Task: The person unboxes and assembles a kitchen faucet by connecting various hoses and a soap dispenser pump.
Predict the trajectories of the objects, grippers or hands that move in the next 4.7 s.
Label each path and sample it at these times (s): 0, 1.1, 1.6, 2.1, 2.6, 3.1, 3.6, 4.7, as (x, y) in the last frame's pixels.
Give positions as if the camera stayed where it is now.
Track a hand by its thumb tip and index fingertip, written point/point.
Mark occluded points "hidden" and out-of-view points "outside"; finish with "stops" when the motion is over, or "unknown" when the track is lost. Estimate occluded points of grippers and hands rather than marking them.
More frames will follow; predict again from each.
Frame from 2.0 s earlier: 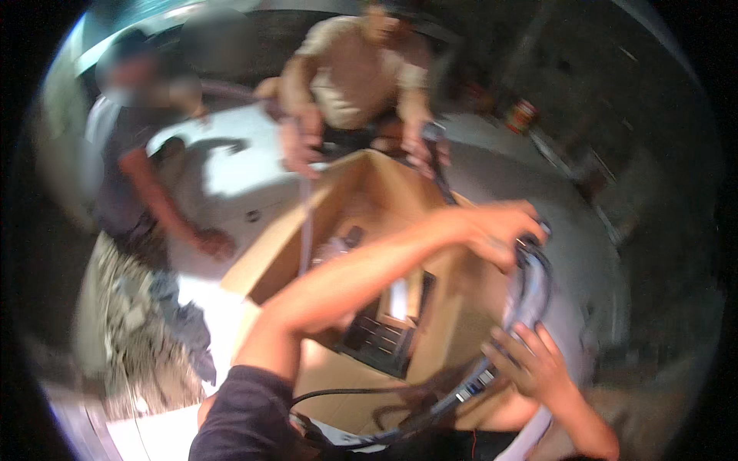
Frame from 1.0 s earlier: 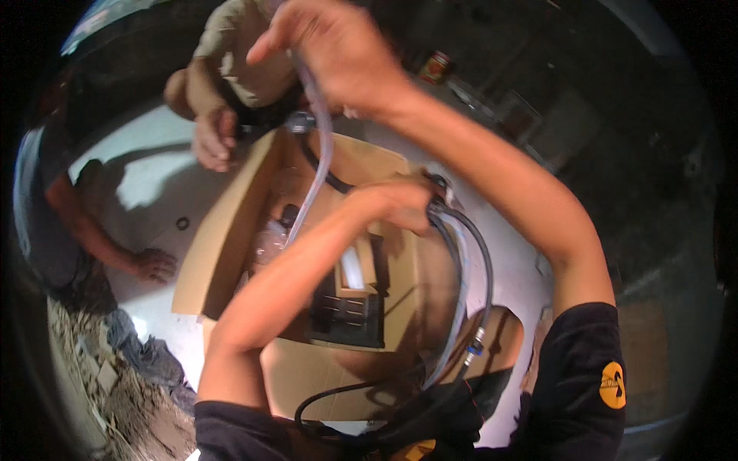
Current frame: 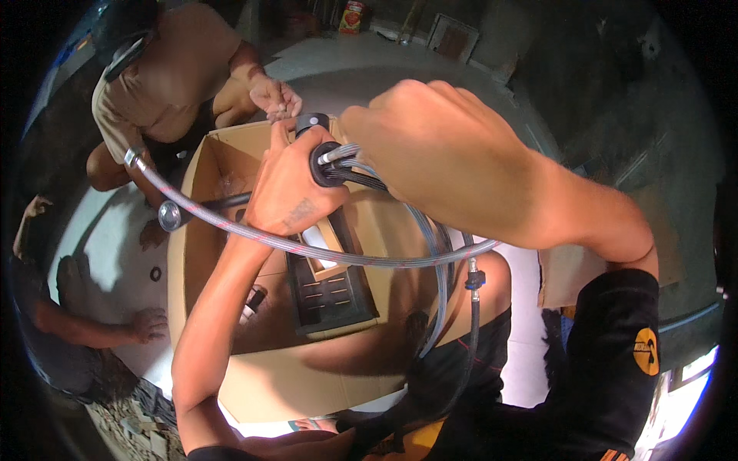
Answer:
black gooseneck kitchen faucet: (302, 167) (300, 189) (291, 177) (276, 171) (270, 169) (285, 187) (266, 180) (274, 180)
grey braided hose with red stripes: (329, 255) (393, 286) (366, 339) outside (260, 81) (194, 65) (496, 138) (471, 167)
left hand: (334, 186)/(330, 153) (370, 172)/(364, 151) (338, 174)/(320, 148) (327, 165)/(303, 140) (307, 162)/(295, 132) (327, 191)/(316, 153) (310, 179)/(291, 143) (319, 176)/(297, 139)
right hand: (394, 163)/(375, 134) (351, 166)/(369, 143) (358, 153)/(354, 121) (325, 142)/(365, 149) (444, 96)/(451, 94) (385, 104)/(360, 93) (341, 125)/(365, 116) (372, 148)/(401, 158)

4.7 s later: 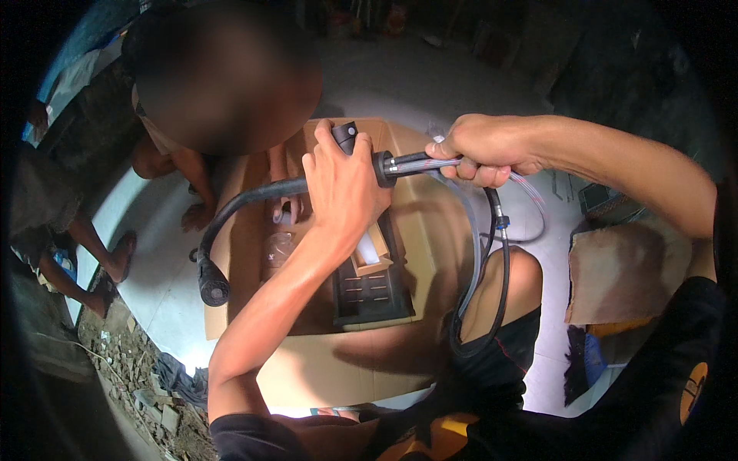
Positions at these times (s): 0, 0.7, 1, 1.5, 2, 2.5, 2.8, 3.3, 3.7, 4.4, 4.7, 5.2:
black gooseneck kitchen faucet: (334, 175) (328, 168) (330, 172) (342, 179) (328, 180) (332, 183) (329, 190) (317, 192) (316, 194) (324, 202) (322, 196) (322, 183)
grey braided hose with red stripes: (517, 179) (537, 201) (522, 203) (517, 213) (480, 248) (505, 240) (502, 219) (513, 232) (533, 248) (530, 241) (515, 245) (493, 259)
left hand: (377, 175)/(358, 139) (360, 169)/(351, 131) (363, 176)/(358, 137) (375, 183)/(366, 140) (341, 197)/(327, 146) (359, 201)/(350, 160) (369, 198)/(361, 158) (356, 200)/(348, 157) (352, 205)/(348, 161) (363, 213)/(354, 168) (354, 199)/(353, 163) (351, 177)/(357, 151)
right hand: (431, 154)/(455, 166) (440, 158)/(461, 162) (451, 163)/(470, 172) (456, 177)/(464, 182) (429, 207)/(438, 196) (438, 211)/(443, 207) (461, 198)/(476, 191) (447, 196)/(453, 187) (447, 231)/(458, 232) (437, 206)/(450, 196) (427, 202)/(444, 210) (430, 211)/(452, 233)

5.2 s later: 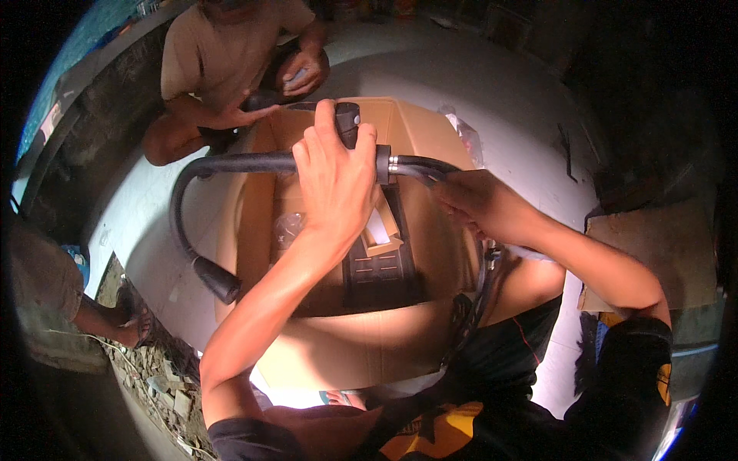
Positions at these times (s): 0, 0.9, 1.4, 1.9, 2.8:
black gooseneck kitchen faucet: (329, 164) (345, 184) (331, 174) (310, 164) (334, 126)
grey braided hose with red stripes: (502, 242) (450, 233) (477, 243) (478, 239) (507, 301)
left hand: (359, 158)/(364, 132) (384, 188)/(365, 160) (375, 184)/(359, 147) (350, 174)/(342, 139) (437, 173)/(429, 121)
right hand: (438, 192)/(460, 215) (453, 213)/(455, 165) (439, 184)/(439, 159) (418, 168)/(433, 163) (389, 37)/(388, 87)

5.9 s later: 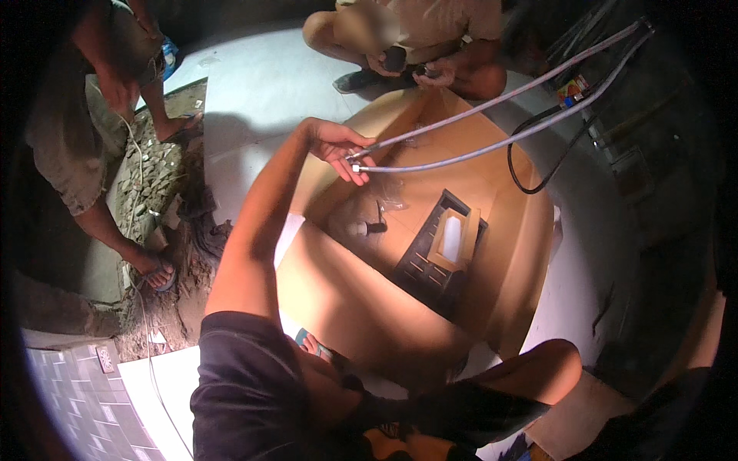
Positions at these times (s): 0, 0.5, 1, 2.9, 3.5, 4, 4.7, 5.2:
black gooseneck kitchen faucet: hidden hidden (558, 145) (510, 169) (510, 170) (510, 172) (514, 174) (516, 180)
grey braided hose with red stripes: (502, 98) (426, 137) (461, 193) (462, 205) (452, 193) (440, 194) (433, 201) (433, 195)
left hand: (371, 144)/(370, 168) (345, 187)/(335, 190) (374, 263)/(376, 237) (465, 216)/(481, 214) (458, 211)/(457, 211) (428, 219)/(427, 213) (380, 236)/(378, 248) (392, 217)/(400, 225)

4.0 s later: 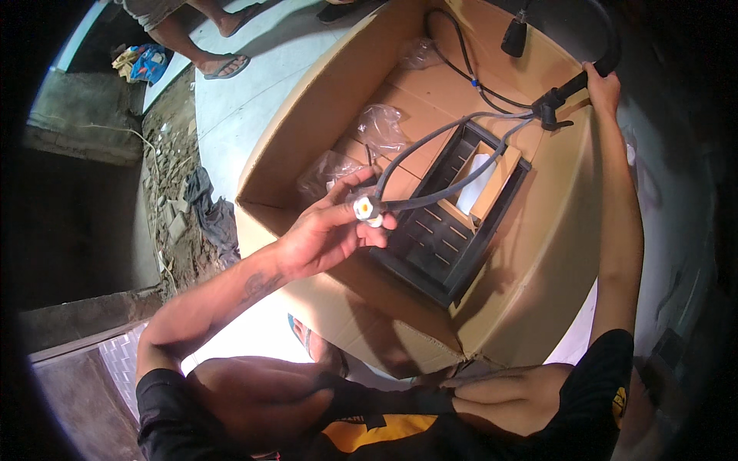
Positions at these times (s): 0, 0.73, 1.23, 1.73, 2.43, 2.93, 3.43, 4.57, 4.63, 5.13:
black gooseneck kitchen faucet: (559, 96) (560, 97) (563, 107) (531, 151) stops
grey braided hose with red stripes: (429, 137) (414, 150) (412, 141) (406, 115) (421, 109) (414, 113) (419, 102) (423, 119) (417, 117) (417, 113)
left hand: (357, 198)/(378, 180) (335, 209)/(340, 222) (335, 189)/(362, 192) (339, 189)/(345, 176) (320, 165)/(324, 168) (324, 152)/(310, 115) (281, 121)/(304, 104) (300, 129)/(326, 117) (299, 124)/(325, 113) (289, 123)/(313, 110)
right hand: (584, 59)/(594, 66) (608, 51)/(624, 53) (613, 65)/(616, 69) (618, 79)/(643, 56) (378, 167)/(359, 159) (357, 140)/(351, 129) (363, 111)/(366, 107) (378, 132)/(377, 131) (375, 132)/(374, 131) (374, 127)/(374, 123)

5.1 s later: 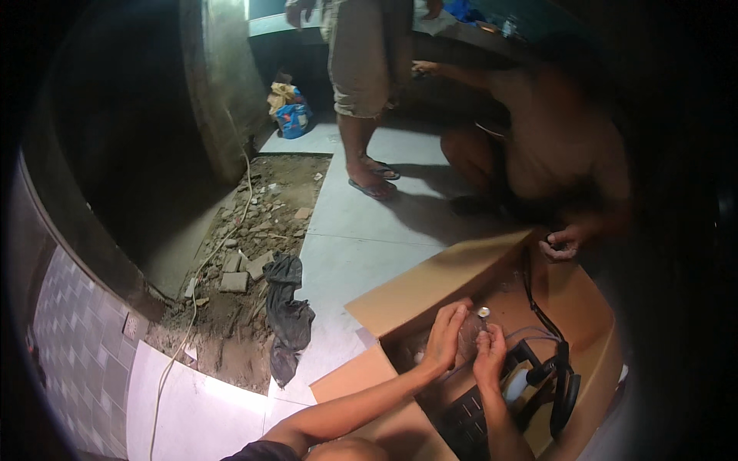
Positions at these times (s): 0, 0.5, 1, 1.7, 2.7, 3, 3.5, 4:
grey braided hose with red stripes: (515, 333) (522, 339) (517, 345) (518, 342) (524, 336) (531, 332) (532, 332) (522, 334)
left hand: (457, 309)/(463, 304) (440, 309)/(443, 305) (441, 313)/(449, 313) (465, 321)/(463, 307) (499, 316)/(498, 297) (507, 318)/(503, 303) (503, 322)/(505, 312) (476, 324)/(472, 315)
right hand: (485, 332)/(483, 328) (481, 328)/(481, 324) (468, 336)/(472, 332) (478, 330)/(479, 330) (483, 332)/(482, 329) (497, 327)/(495, 325) (485, 335)/(486, 327) (469, 342)/(471, 329)

